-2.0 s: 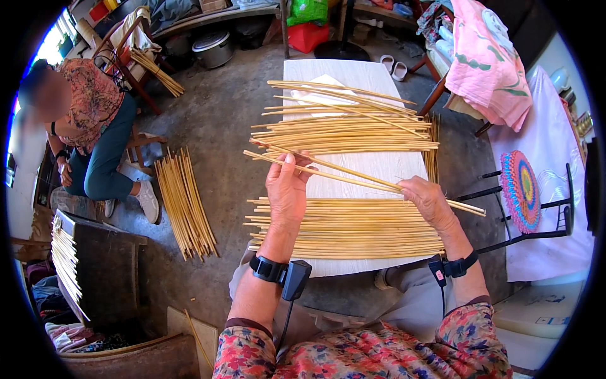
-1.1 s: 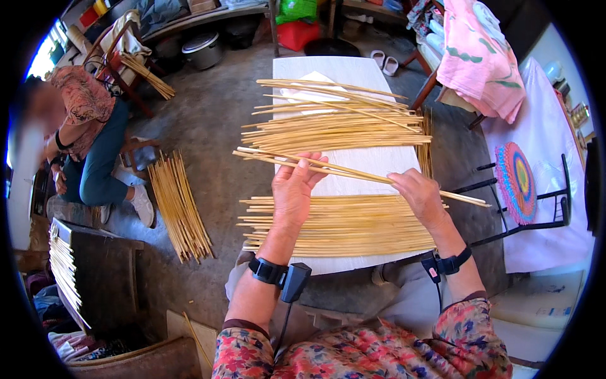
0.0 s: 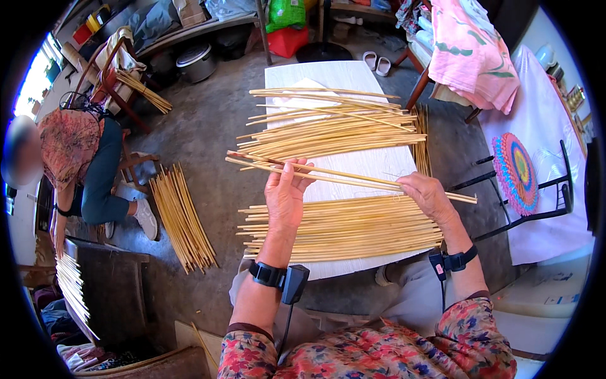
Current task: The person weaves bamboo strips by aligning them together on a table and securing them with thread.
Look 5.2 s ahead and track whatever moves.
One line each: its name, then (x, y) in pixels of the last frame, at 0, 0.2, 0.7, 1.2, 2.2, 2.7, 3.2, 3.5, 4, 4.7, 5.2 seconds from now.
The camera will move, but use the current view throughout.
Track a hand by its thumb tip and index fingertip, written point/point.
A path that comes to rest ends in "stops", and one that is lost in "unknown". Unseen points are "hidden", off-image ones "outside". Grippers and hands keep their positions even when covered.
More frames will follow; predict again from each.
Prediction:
pale bamboo strip: (348, 182) (348, 181) (345, 182) (348, 182) (352, 177) (359, 174) (366, 178) (366, 181) (361, 183) (361, 184) (349, 182)
bamboo strip with reddish mark: (348, 175) (348, 175) (345, 177) (348, 176) (353, 180) (359, 176) (367, 181) (367, 183) (363, 186) (362, 186) (349, 185)
left hand: (287, 166)/(293, 160) (287, 165)/(294, 158) (288, 165)/(293, 161) (286, 166)/(290, 162) (310, 172)/(316, 167) (299, 172)/(304, 169) (298, 176)/(303, 174) (297, 178)/(302, 178) (300, 180)/(304, 179) (314, 181)/(321, 179) (306, 177)/(317, 176)
right hand: (403, 190)/(401, 183) (402, 189)/(400, 183) (397, 189)/(395, 185) (397, 195)/(398, 182) (370, 184)/(370, 175) (427, 172)/(413, 168) (429, 176)/(416, 171) (430, 178)/(416, 174) (433, 178)/(420, 178) (438, 179)/(429, 180) (445, 178)/(438, 177)

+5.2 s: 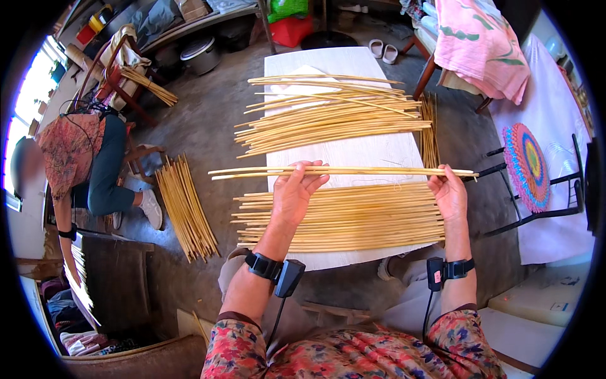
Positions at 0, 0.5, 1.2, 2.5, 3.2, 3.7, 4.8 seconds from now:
left hand: (298, 164)/(309, 163) (246, 158)/(257, 155) (225, 162)/(237, 161) (293, 168)/(298, 169) (313, 165)/(317, 164) (310, 166)/(316, 163) (305, 170)/(311, 167)
right hand: (450, 167)/(442, 166) (457, 166)/(451, 165) (453, 163)/(446, 163) (439, 164)/(429, 166) (435, 166)/(425, 168) (431, 170)/(423, 168) (431, 168)/(419, 170)

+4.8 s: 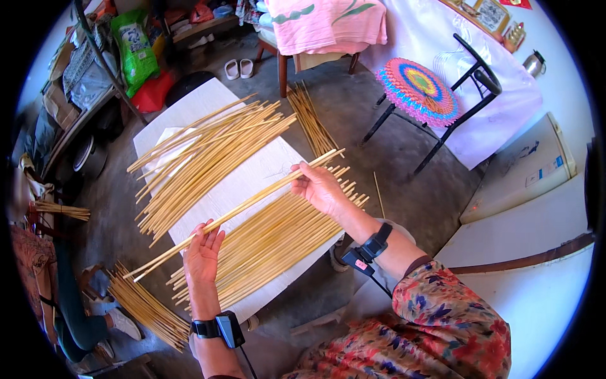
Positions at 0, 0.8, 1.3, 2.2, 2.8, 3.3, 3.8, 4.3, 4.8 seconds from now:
pale bamboo strip: (234, 211) (228, 214) (217, 221) (225, 230) (223, 235) (221, 230) (232, 222) (241, 216) (240, 220)
bamboo strip with reddish mark: (238, 212) (233, 214) (223, 222) (230, 232) (229, 235) (227, 230) (239, 222) (248, 217) (246, 222)
left hand: (197, 232)/(201, 225) (197, 232)/(201, 226) (209, 225)/(213, 219) (221, 230)/(226, 226) (219, 235)/(224, 230) (206, 235)/(210, 230) (217, 227)/(222, 223) (221, 224)/(228, 220) (252, 233)/(260, 231)
right hand: (304, 161)/(295, 169) (302, 162)/(293, 166) (286, 193)/(289, 199) (258, 223)/(243, 215) (252, 229)/(242, 221) (262, 200)/(248, 186) (246, 223)/(238, 215) (247, 219)/(242, 214) (255, 216)/(248, 212)

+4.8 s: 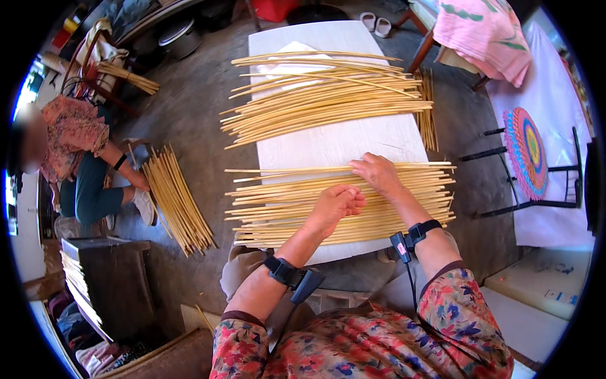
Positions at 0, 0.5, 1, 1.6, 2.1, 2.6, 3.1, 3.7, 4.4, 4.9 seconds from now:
left hand: (353, 190)/(358, 191) (360, 196)/(365, 201) (362, 199)/(368, 204) (363, 204)/(369, 208) (359, 205)/(364, 209) (360, 205)/(365, 209) (365, 204)/(370, 208) stops

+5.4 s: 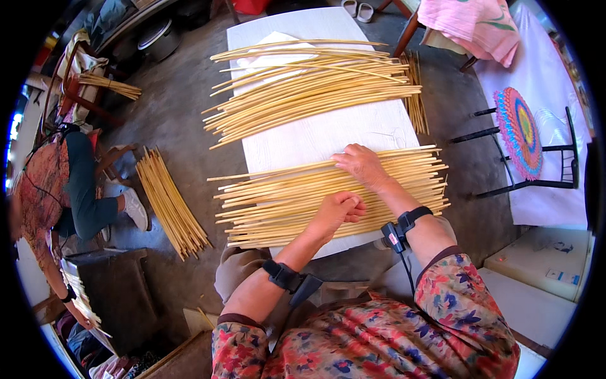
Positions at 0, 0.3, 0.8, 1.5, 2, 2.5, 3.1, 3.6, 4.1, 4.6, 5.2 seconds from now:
pale bamboo strip: (322, 164) (321, 164) (314, 148) (347, 165) (345, 169) (328, 154) (315, 166) (346, 170) (365, 170) (351, 169) (355, 180)
bamboo strip with reddish mark: (328, 168) (326, 167) (320, 151) (350, 161) (348, 166) (336, 160) (318, 158) (351, 164) (498, 164) (423, 229) (415, 233)
left hand: (355, 197)/(362, 202) (356, 197)/(362, 201) (304, 165)/(311, 159) (243, 187)/(256, 160) (238, 193)/(245, 176) (258, 172)/(265, 158) (292, 159)/(301, 152) (291, 154)/(299, 151) (282, 154)/(290, 152) (266, 163)/(276, 161) (277, 169)/(285, 167)
right hand: (340, 166)/(335, 158) (340, 167)/(335, 158) (362, 149)/(357, 140) (434, 150)/(434, 147) (436, 154)/(437, 152) (399, 156)/(396, 142) (365, 169)/(364, 167) (403, 183)/(401, 173) (488, 228)/(487, 223) (421, 250)/(420, 250) (415, 256)/(414, 255)

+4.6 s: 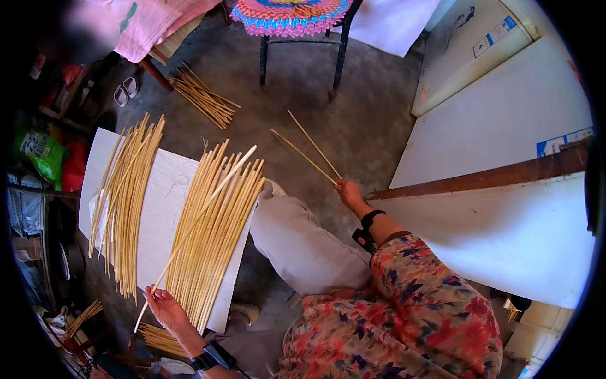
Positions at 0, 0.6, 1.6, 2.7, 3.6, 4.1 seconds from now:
pale bamboo strip: (189, 231) (197, 235) (163, 267) (162, 264) (159, 261) (152, 261)
tan bamboo strip: hidden hidden (143, 222) (161, 217) (177, 213) (177, 213)
yellow bamboo strip: hidden hidden hidden hidden (128, 229) (146, 259)
left hand: (144, 295)/(147, 288) (148, 294)/(151, 288) (154, 278)/(155, 273) (152, 277)/(154, 272) (151, 274)/(151, 266) (143, 282)/(141, 272)
right hand: (336, 186)/(338, 185) (345, 189)/(345, 189) (151, 218)/(153, 216) (150, 213)/(152, 211) (135, 211)/(133, 211) (148, 249)/(145, 249)

